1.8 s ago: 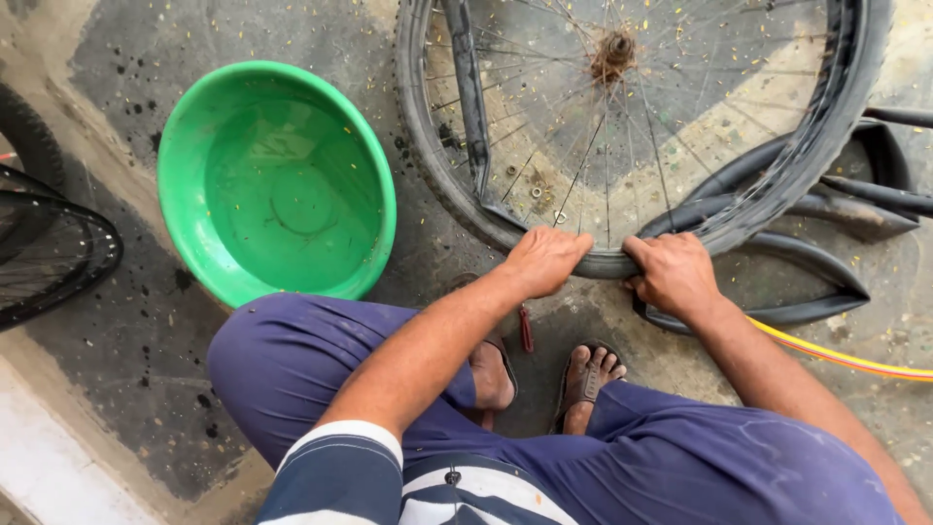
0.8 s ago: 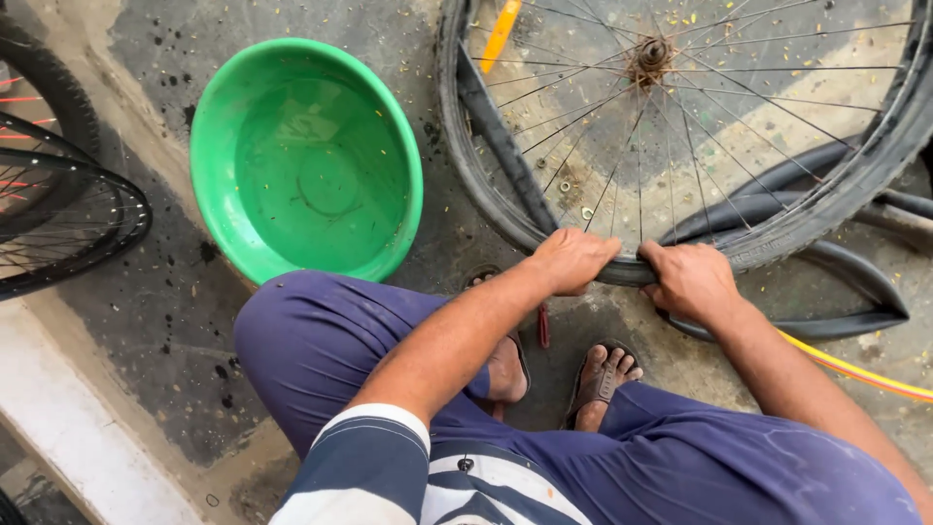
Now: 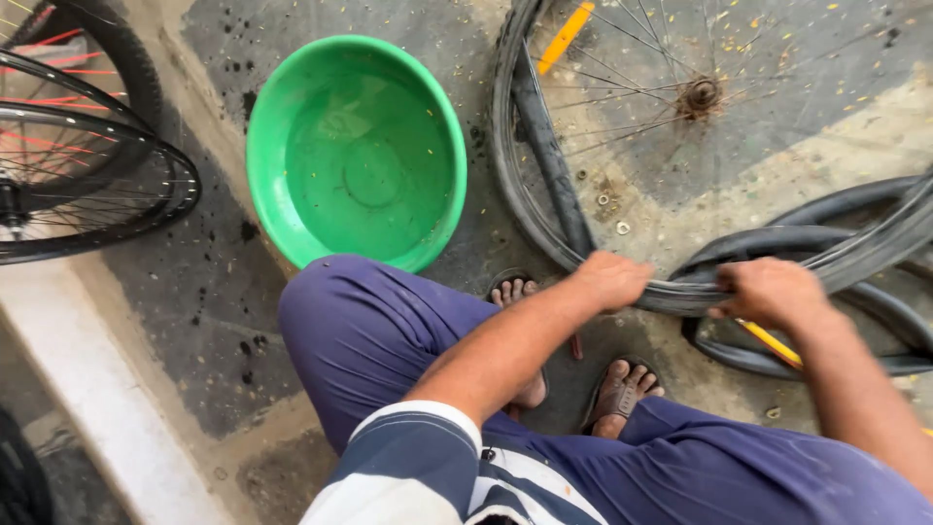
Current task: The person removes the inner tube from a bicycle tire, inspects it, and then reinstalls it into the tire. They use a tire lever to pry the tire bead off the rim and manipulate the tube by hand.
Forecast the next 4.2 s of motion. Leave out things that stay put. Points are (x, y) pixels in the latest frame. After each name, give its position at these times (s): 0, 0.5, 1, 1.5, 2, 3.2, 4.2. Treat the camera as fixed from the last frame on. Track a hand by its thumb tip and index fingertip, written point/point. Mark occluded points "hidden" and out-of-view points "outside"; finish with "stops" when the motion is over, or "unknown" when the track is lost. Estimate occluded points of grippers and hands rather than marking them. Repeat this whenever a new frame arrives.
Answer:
bicycle wheel with knobby tire and inner tube: (701, 98) (715, 94) (738, 40) (659, 120) (713, 85) (769, 154) (817, 161)
left hand: (630, 281)/(634, 280) (573, 210)/(504, 202) (558, 131)/(549, 107) outside (840, 34)/outside outside (645, 162)/outside
right hand: (714, 316)/(726, 285) (631, 304)/(629, 273) (798, 190)/(820, 132) (490, 270)/(483, 212) (468, 211)/(475, 195) (520, 143)/(532, 110) (535, 125)/(528, 111)

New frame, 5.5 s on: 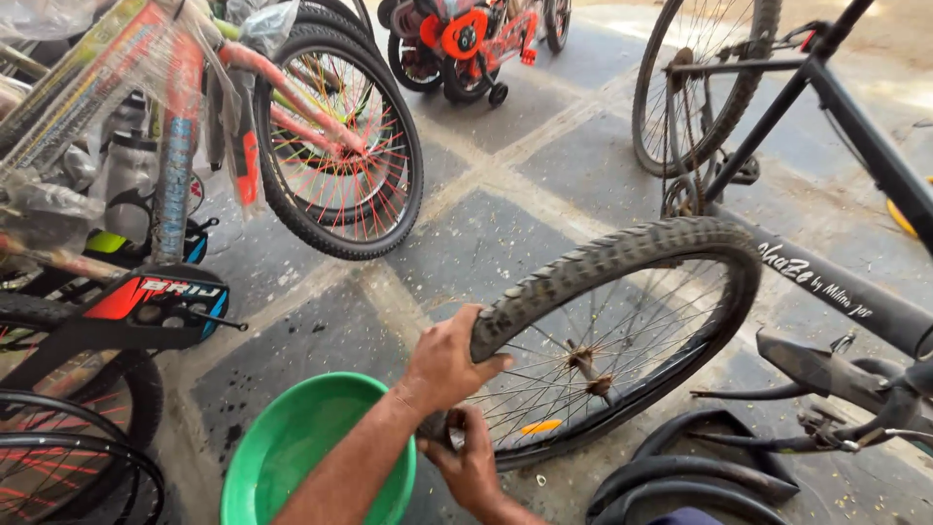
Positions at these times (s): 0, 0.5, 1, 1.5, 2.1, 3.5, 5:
left hand: (505, 358)/(479, 312) (482, 376)/(464, 337) (502, 364)/(489, 314) (520, 353)/(491, 307) (518, 366)/(479, 299) (455, 406)/(427, 359) (445, 413)/(412, 366)
right hand: (414, 436)/(444, 409) (471, 419)/(473, 403) (447, 399)/(452, 388) (457, 432)/(455, 415) (510, 358)/(510, 343) (532, 462)/(535, 427) (479, 495)/(462, 453)

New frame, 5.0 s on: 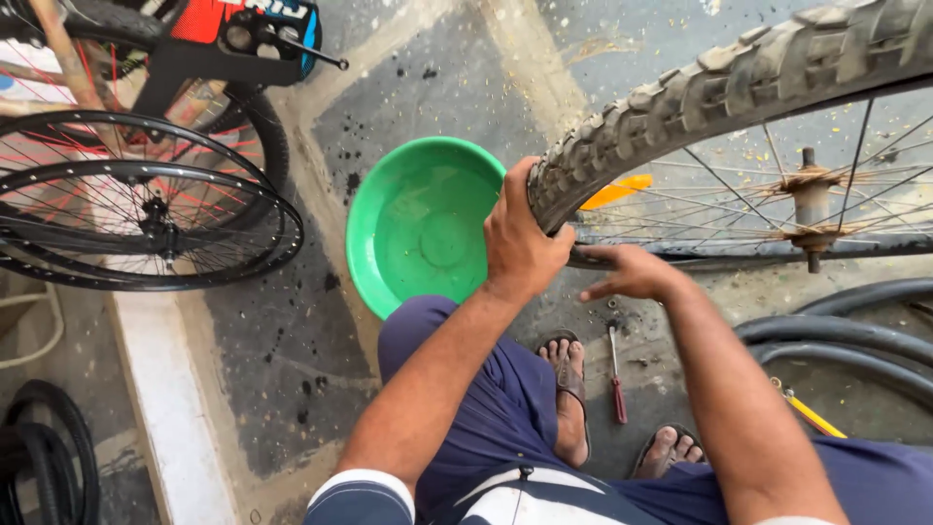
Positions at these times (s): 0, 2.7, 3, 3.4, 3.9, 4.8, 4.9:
bicycle wheel with knobby tire and inner tube: (811, 209) (825, 188) (820, 188) (810, 185) (810, 182) (851, 194) (855, 205)
red-handled screwdriver used as tire lever: (617, 376) (616, 376) (611, 337) (613, 221) (632, 189) (508, 251) (516, 249)
left hand: (567, 223)/(534, 159) (659, 142)/(634, 89) (604, 184)/(573, 105) (588, 164)/(568, 103) (588, 163)/(568, 95) (671, 141)/(635, 111) (680, 163)/(638, 115)
right hand: (586, 299)/(576, 251) (604, 333)/(612, 338) (602, 331)/(605, 325) (608, 214)/(603, 193) (604, 186)/(599, 181) (564, 200)/(537, 196) (554, 200)/(541, 193)

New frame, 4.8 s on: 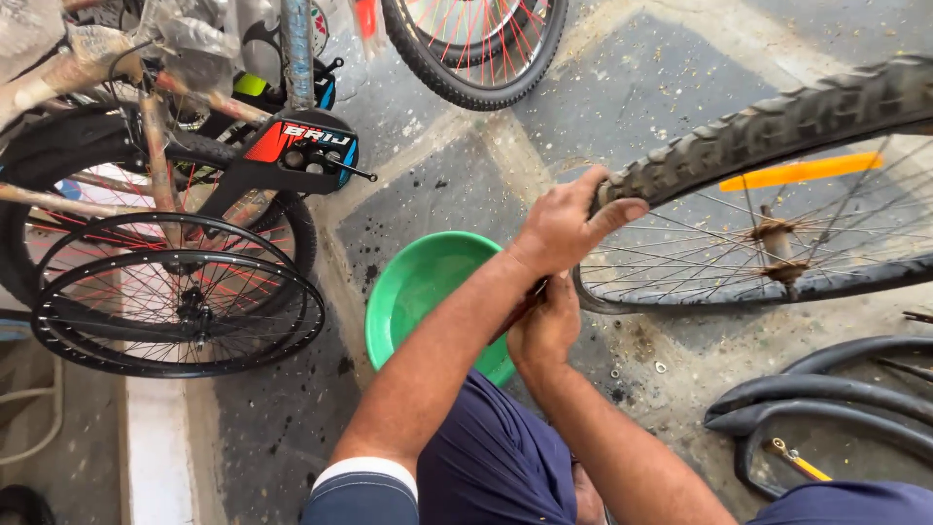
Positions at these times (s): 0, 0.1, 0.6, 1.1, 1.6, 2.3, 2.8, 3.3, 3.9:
bicycle wheel with knobby tire and inner tube: (777, 251) (781, 258) (774, 258) (722, 258) (722, 273) (725, 274) (733, 268) (723, 271) (729, 275)
red-handled screwdriver used as tire lever: (520, 309) (527, 308) (513, 346) (592, 326) (590, 332) (586, 294) (515, 294) (583, 303) (598, 336)
left hand: (639, 218)/(611, 201) (649, 234)/(614, 203) (644, 251)/(610, 216) (660, 242)/(613, 178) (626, 258)/(575, 210) (611, 253)/(571, 211) (626, 231)/(604, 214) (627, 255)/(585, 217) (595, 278)/(555, 242)
right hand: (562, 271)/(540, 268) (554, 272)/(543, 267) (512, 324)/(516, 327) (555, 329)/(551, 307) (548, 324)/(547, 308) (561, 296)/(577, 314) (496, 275)/(482, 275) (561, 309)/(570, 306) (555, 341)/(554, 319)

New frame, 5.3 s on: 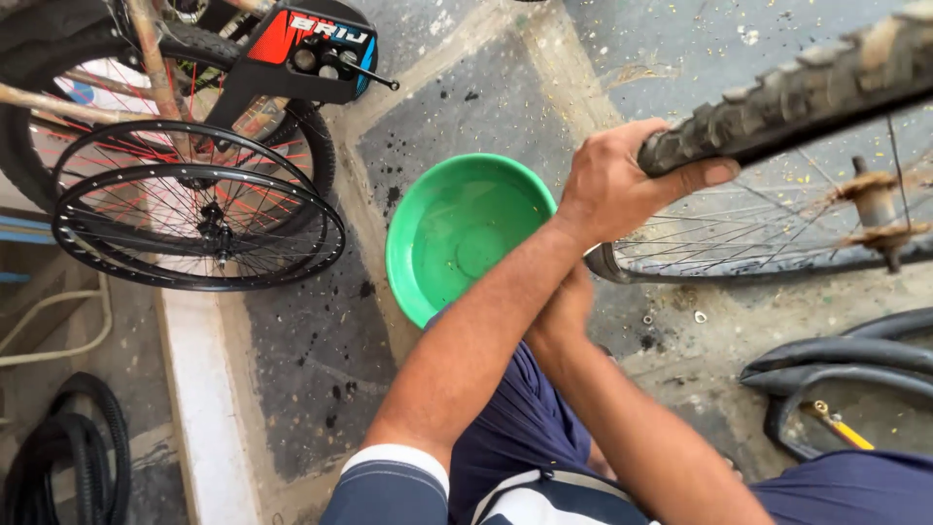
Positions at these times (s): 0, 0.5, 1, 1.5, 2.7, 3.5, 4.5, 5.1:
bicycle wheel with knobby tire and inner tube: (876, 211) (862, 216) (830, 211) (849, 213) (871, 222) (858, 241) (888, 197) (931, 129)
red-handled screwdriver used as tire lever: (583, 258) (580, 310) (694, 233) (556, 287) (639, 364) stops
left hand: (710, 179)/(673, 162) (753, 188)/(701, 125) (665, 181)/(620, 132) (690, 158)/(659, 135) (709, 208)/(712, 144) (687, 243)/(698, 198) (675, 250)/(647, 160) (863, 145)/outside
right hand: (565, 241)/(550, 250) (567, 309)/(574, 299) (631, 232)/(631, 221) (568, 232)/(559, 237) (604, 282)/(628, 253) (589, 263)/(597, 250) outside (648, 269)/(639, 259)

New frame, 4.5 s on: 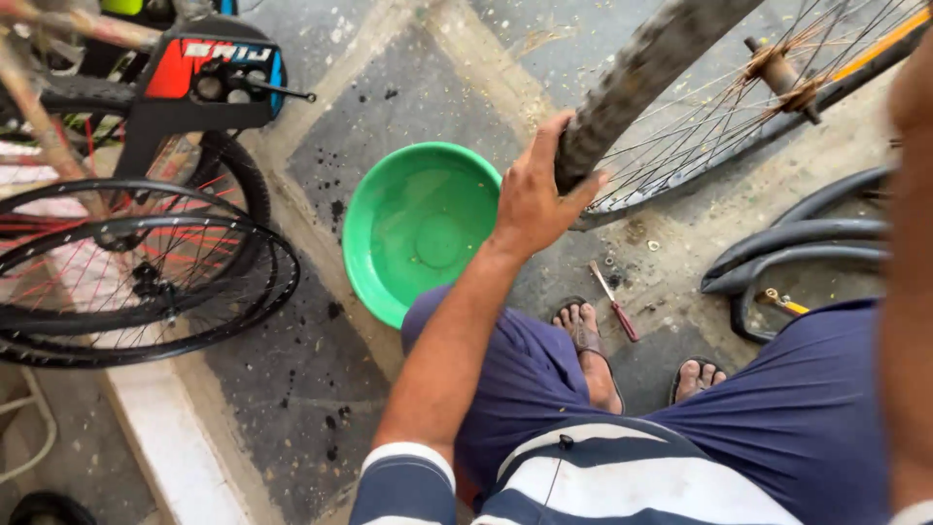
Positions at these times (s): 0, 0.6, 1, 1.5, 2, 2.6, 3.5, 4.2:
bicycle wheel with knobby tire and inner tube: (780, 76) (796, 17) (803, 18) (672, 121) (768, 62) (630, 97) (715, 105) (716, 106)
left hand: (619, 175)/(574, 98) (750, 29)/outside (690, 126)/(654, 75) (653, 154)/(626, 116) (616, 140)/(589, 121) (515, 172)/(504, 131) (518, 244)/(520, 199) (523, 247)/(519, 208)
right hand: (837, 40)/(827, 25) (598, 209)/(589, 203) (623, 179)/(605, 172) (614, 177)/(594, 183) (574, 170)/(556, 165) (635, 313)/(632, 311) (553, 228)/(549, 218) (544, 236)/(540, 227)

